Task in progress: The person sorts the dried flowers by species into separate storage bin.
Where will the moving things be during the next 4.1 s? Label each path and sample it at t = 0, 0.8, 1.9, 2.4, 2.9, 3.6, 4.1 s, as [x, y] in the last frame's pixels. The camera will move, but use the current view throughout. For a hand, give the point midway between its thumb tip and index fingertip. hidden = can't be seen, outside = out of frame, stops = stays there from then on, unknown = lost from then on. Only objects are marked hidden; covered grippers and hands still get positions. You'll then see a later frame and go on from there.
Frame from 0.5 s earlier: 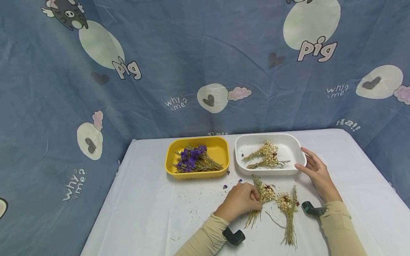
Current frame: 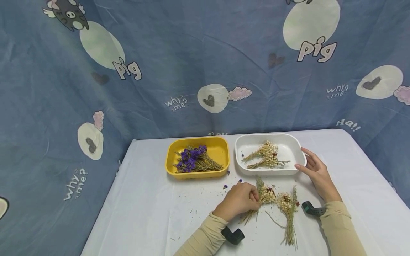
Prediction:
cream dried flower bunch: [263, 197] [263, 202] [259, 171] [262, 157] [263, 149] [265, 149] [267, 148]
left hand: [251, 204] [248, 206] [244, 177] [245, 161] [249, 150] stops

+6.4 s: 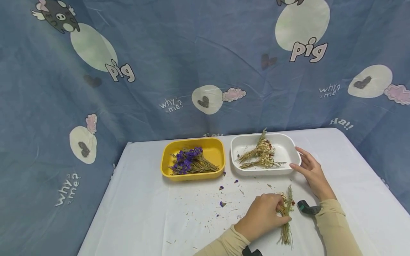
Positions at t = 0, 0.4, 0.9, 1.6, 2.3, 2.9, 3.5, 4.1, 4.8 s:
cream dried flower bunch: [286, 210] [286, 209] [282, 206] [279, 201] [272, 197] [264, 181] [261, 159] stops
left hand: [279, 212] [280, 212] [274, 210] [267, 206] [262, 200] [252, 183] [246, 162] [249, 156] [248, 160]

